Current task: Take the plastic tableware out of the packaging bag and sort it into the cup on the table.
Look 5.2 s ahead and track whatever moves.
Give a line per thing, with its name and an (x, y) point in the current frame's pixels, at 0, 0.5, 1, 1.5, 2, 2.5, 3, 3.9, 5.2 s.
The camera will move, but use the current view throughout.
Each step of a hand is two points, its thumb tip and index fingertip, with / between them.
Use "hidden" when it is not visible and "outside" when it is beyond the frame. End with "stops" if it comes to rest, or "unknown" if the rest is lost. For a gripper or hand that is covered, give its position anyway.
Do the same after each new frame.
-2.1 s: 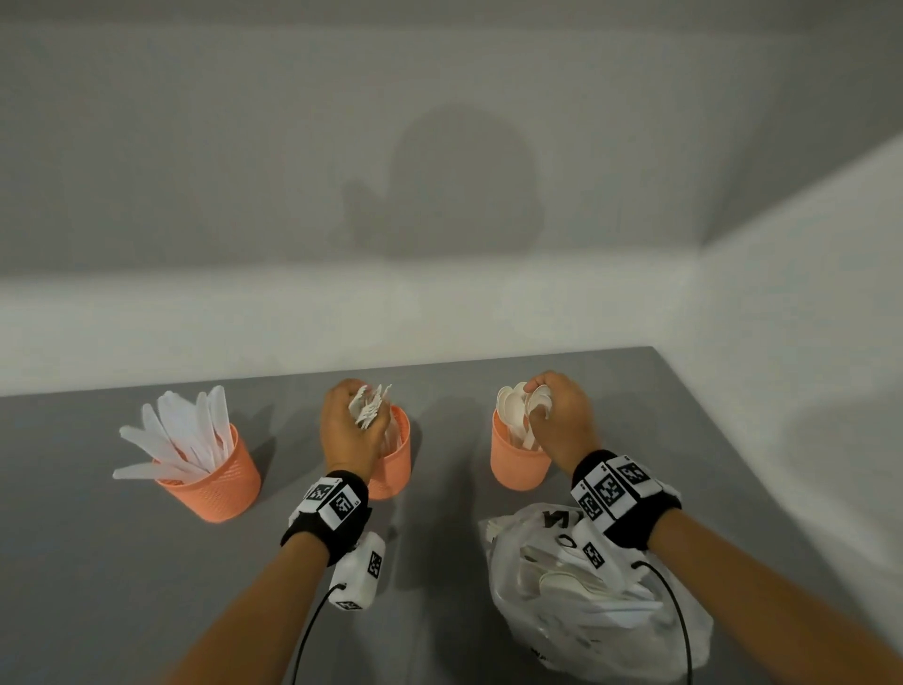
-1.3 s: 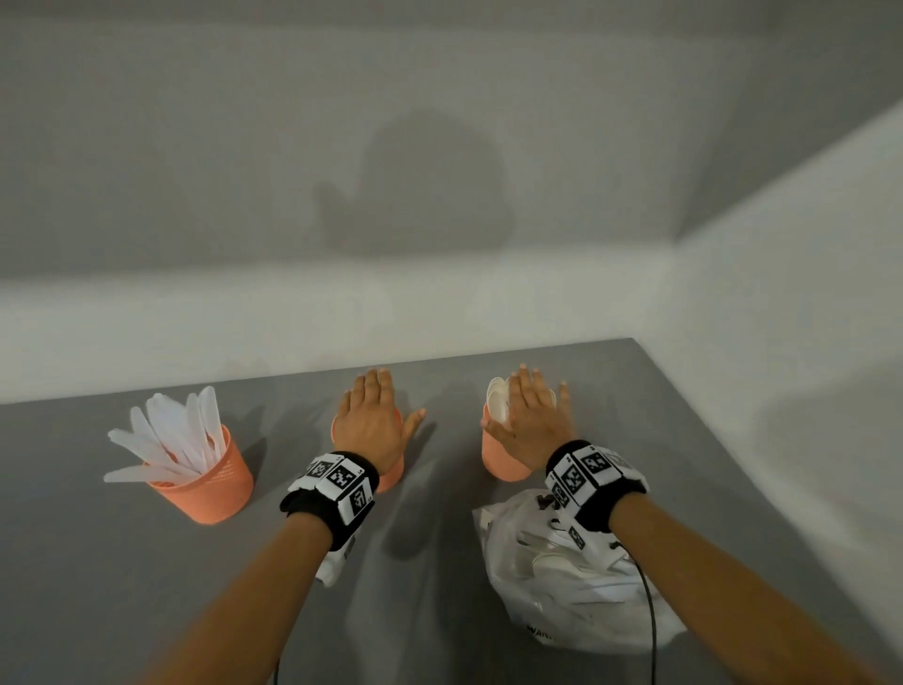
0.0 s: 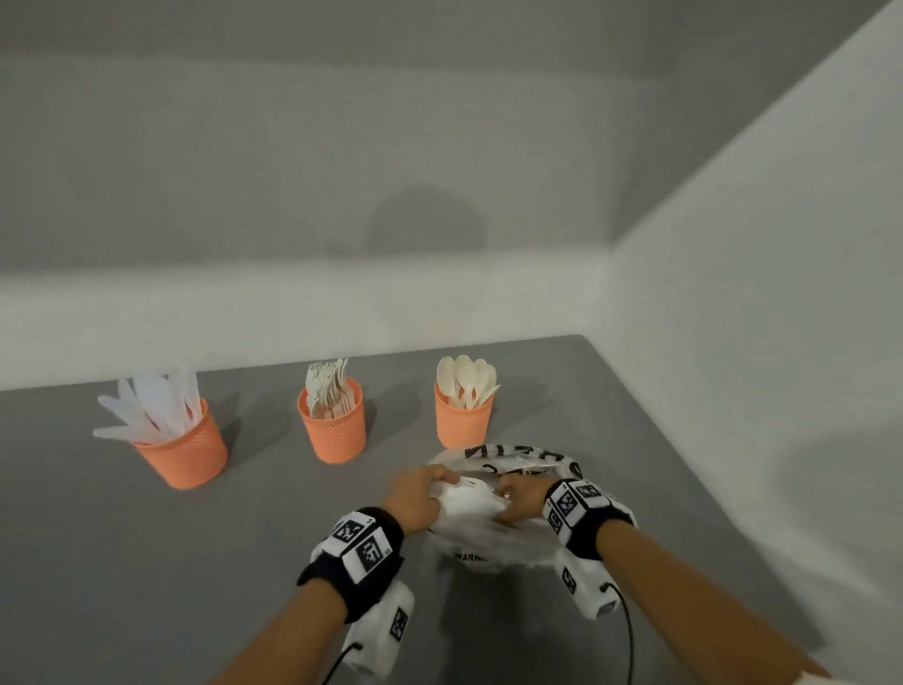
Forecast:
translucent plastic packaging bag: (501, 511) (495, 516) (489, 513) (477, 523) (477, 534) (476, 518) (481, 503) (525, 491) (525, 491)
bunch of white plastic cutlery: (473, 499) (464, 502) (457, 495) (451, 501) (460, 503) (456, 489) (463, 460) (351, 405) (271, 433)
left hand: (428, 498)/(455, 481) (418, 498)/(448, 481) (421, 492)/(438, 477) (404, 494)/(429, 466) (418, 510)/(418, 480) (402, 483)/(412, 450) (407, 464)/(431, 464) (338, 442)/(366, 439) (202, 422)/(212, 434)
right hand: (492, 521)/(497, 493) (484, 520)/(491, 497) (469, 511)/(471, 482) (464, 533)/(465, 489) (475, 527)/(465, 494) (447, 489)/(445, 467) (468, 497)/(458, 470) (316, 411)/(325, 399) (250, 449)/(231, 432)

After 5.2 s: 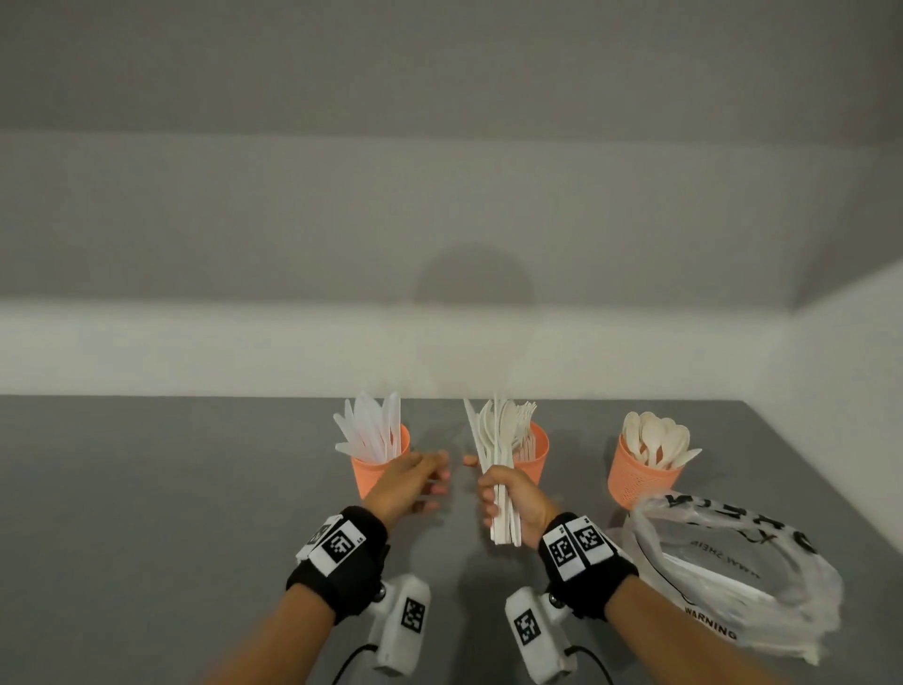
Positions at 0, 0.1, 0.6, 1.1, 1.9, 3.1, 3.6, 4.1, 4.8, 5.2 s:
bunch of white plastic cutlery: (498, 469) (488, 472) (504, 473) (509, 480) (513, 472) (512, 461) (512, 456) (530, 467) (541, 458) (539, 461)
bunch of white plastic knives: hidden hidden (459, 448) (456, 424) (441, 448) (448, 438) (470, 429) (366, 364) (384, 402) hidden
left hand: (447, 450)/(451, 463) (452, 447)/(457, 454) (456, 431)/(452, 440) (478, 424)/(474, 428) (442, 428)/(461, 448) (483, 418)/(480, 441) (484, 422)/(498, 438) (387, 345)/(387, 381) (398, 393)/(390, 383) (388, 396)/(388, 363)
right hand: (480, 482)/(462, 463) (473, 489)/(459, 478) (483, 477)/(469, 471) (493, 495)/(473, 482) (490, 467)/(491, 482) (496, 471)/(496, 477) (487, 462)/(482, 451) (512, 457)/(510, 473) (524, 445)/(513, 464) (534, 433)/(512, 460)

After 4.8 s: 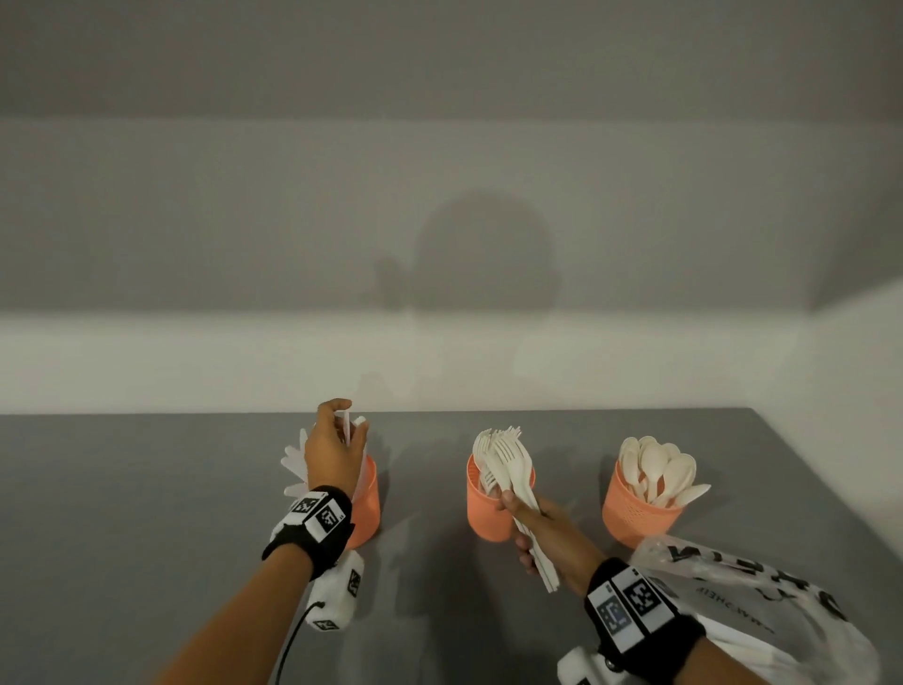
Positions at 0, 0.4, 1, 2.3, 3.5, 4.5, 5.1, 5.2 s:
bunch of white plastic cutlery: (523, 503) (522, 506) (520, 509) (533, 536) (565, 537) (695, 442) (694, 459) (689, 462)
bunch of white plastic forks: hidden hidden hidden hidden (507, 515) (475, 441) (464, 431) (467, 433)
left hand: (362, 420)/(353, 408) (349, 425)/(350, 385) (407, 394)/(381, 369) (499, 499)/(530, 521) (493, 471)/(525, 478) (481, 386)/(487, 397) (450, 370)/(463, 389) (454, 374)/(467, 394)
right hand: (503, 488)/(492, 509) (515, 474)/(490, 502) (520, 471)/(490, 502) (523, 502)/(502, 547) (530, 501)/(492, 535) (697, 422)/(682, 405) (695, 449)/(683, 446) (689, 454)/(680, 451)

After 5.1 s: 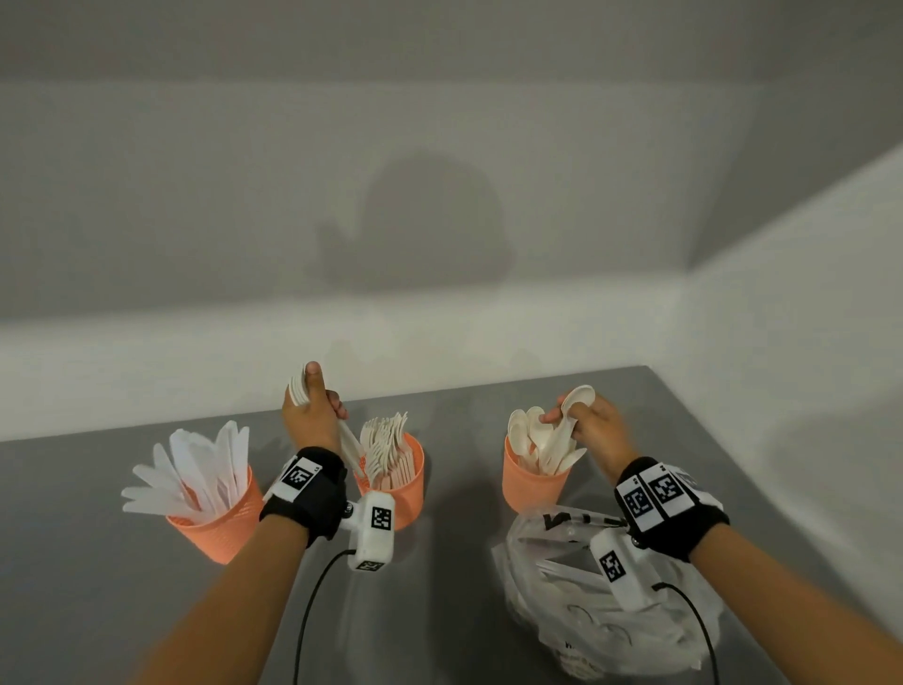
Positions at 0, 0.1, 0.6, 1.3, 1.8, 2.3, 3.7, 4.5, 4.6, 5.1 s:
translucent plastic packaging bag: (604, 596) (604, 596) (604, 596) (604, 596) (586, 623) (600, 614) (576, 646) (625, 666) (626, 668) (636, 665)
bunch of white plastic cutlery: (564, 427) (562, 430) (537, 436) hidden hidden hidden hidden hidden hidden hidden
bunch of white plastic forks: (332, 427) (337, 428) (364, 435) hidden hidden hidden hidden hidden hidden hidden
bunch of white plastic cutlery: hidden hidden hidden hidden hidden hidden (524, 587) (602, 580) (606, 575) (606, 557)
left hand: (311, 362)/(327, 382) (317, 366)/(333, 387) (364, 413)/(361, 398) (422, 448)/(388, 400) (546, 515)/(541, 516) (521, 600)/(548, 545) (488, 583)/(501, 528) (543, 582)/(542, 542) (555, 585)/(549, 543) (561, 581)/(554, 534)
right hand: (568, 416)/(552, 415) (564, 422)/(551, 420) (553, 429)/(530, 419) (507, 435)/(537, 391) (567, 554)/(576, 564) (580, 620)/(566, 569) (544, 607)/(541, 585) (578, 615)/(595, 605) (585, 625)/(592, 596) (610, 604)/(600, 572)

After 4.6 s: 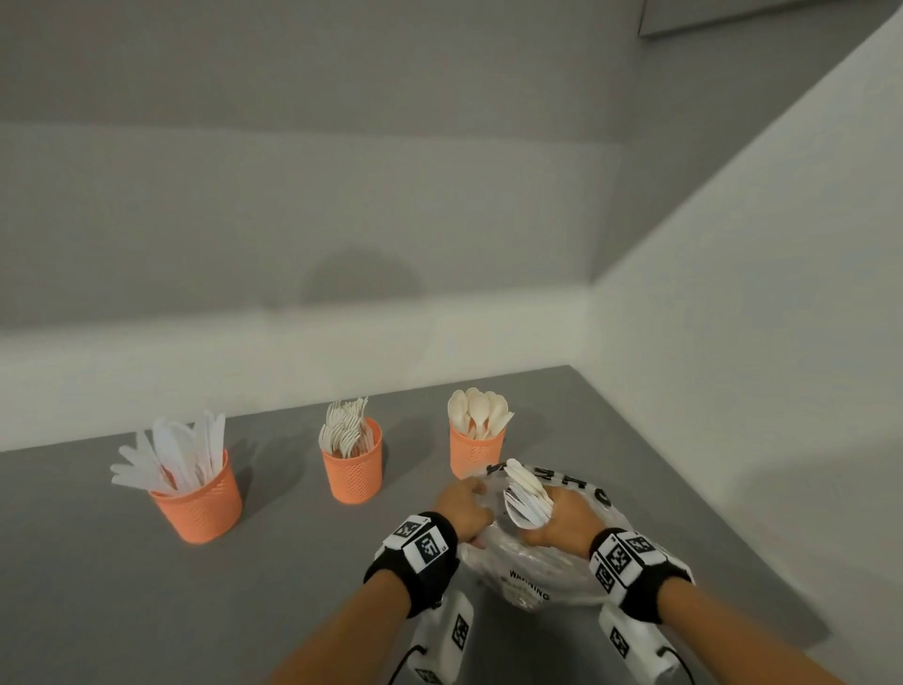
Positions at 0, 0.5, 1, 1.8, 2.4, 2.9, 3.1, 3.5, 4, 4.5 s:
translucent plastic packaging bag: (536, 545) (543, 539) (555, 516) stops
bunch of white plastic cutlery: (526, 497) (529, 491) (527, 403) (298, 428) (287, 473) (296, 477) (297, 477) (327, 473) (310, 462) (303, 477)
bunch of white plastic knives: hidden hidden hidden hidden hidden hidden hidden (231, 467) (260, 469) (253, 473)
left hand: (490, 513)/(485, 487) (494, 507)/(489, 478) (452, 444)/(468, 455) (331, 436)/(336, 437) (283, 425)/(288, 450) (274, 448)/(297, 457) (281, 450)/(300, 455) (218, 445)/(236, 441) (304, 429)/(290, 460) (292, 423)/(283, 463)
right hand: (513, 538)/(516, 513) (533, 525)/(525, 504) (498, 395)/(506, 391) (298, 453)/(279, 460) (257, 476)/(259, 487) (269, 477)/(267, 483) (271, 476)/(268, 485) (291, 480)/(278, 490) (312, 486)/(308, 461) (273, 490)/(267, 501)

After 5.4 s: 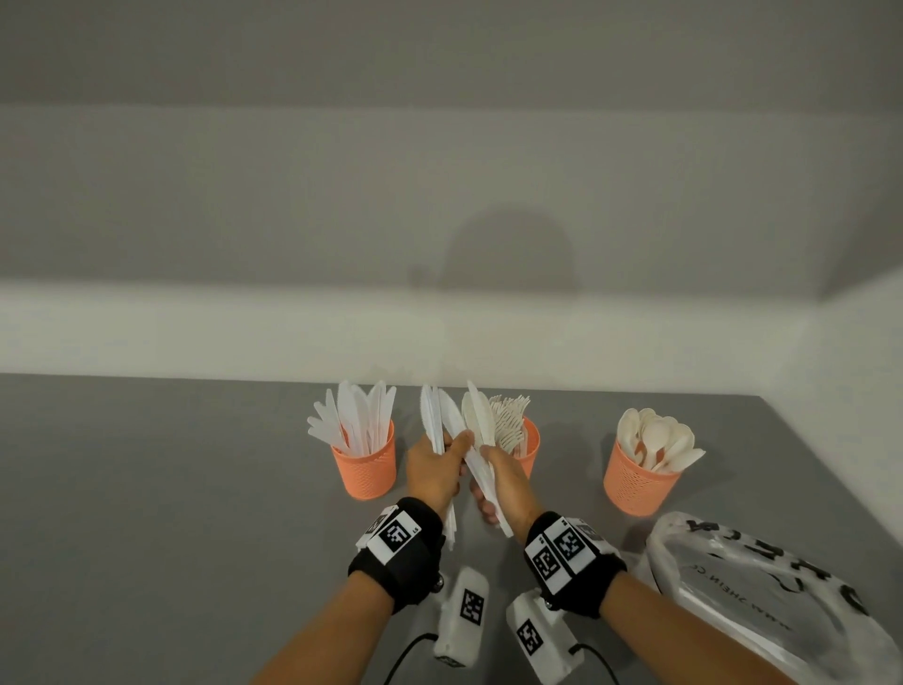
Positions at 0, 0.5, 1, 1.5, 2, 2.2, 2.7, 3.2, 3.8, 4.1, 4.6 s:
bunch of white plastic cutlery: (485, 456) (490, 441) (481, 448) (483, 448) (500, 439) (501, 444) (504, 440) (508, 456) (572, 493) (620, 491) (736, 431)
bunch of white plastic knives: (442, 455) (435, 458) (451, 451) (380, 424) (347, 372) (356, 403) hidden hidden hidden hidden hidden
left hand: (465, 431)/(465, 447) (452, 419)/(453, 427) (472, 431)/(474, 444) (392, 379)/(388, 396) (379, 364)/(370, 385) (380, 392)/(362, 381) (384, 400)/(383, 390) (481, 420)/(483, 423) (547, 446)/(553, 444) (600, 442)/(592, 439) (650, 501)/(661, 503)
right hand: (481, 448)/(465, 471) (486, 446)/(476, 450) (487, 442)/(468, 463) (479, 437)/(467, 456) (492, 429)/(483, 444) (489, 433)/(483, 447) (496, 424)/(474, 426) (512, 424)/(476, 459) (565, 454)/(528, 513) (593, 477)/(581, 458) (732, 405)/(714, 398)

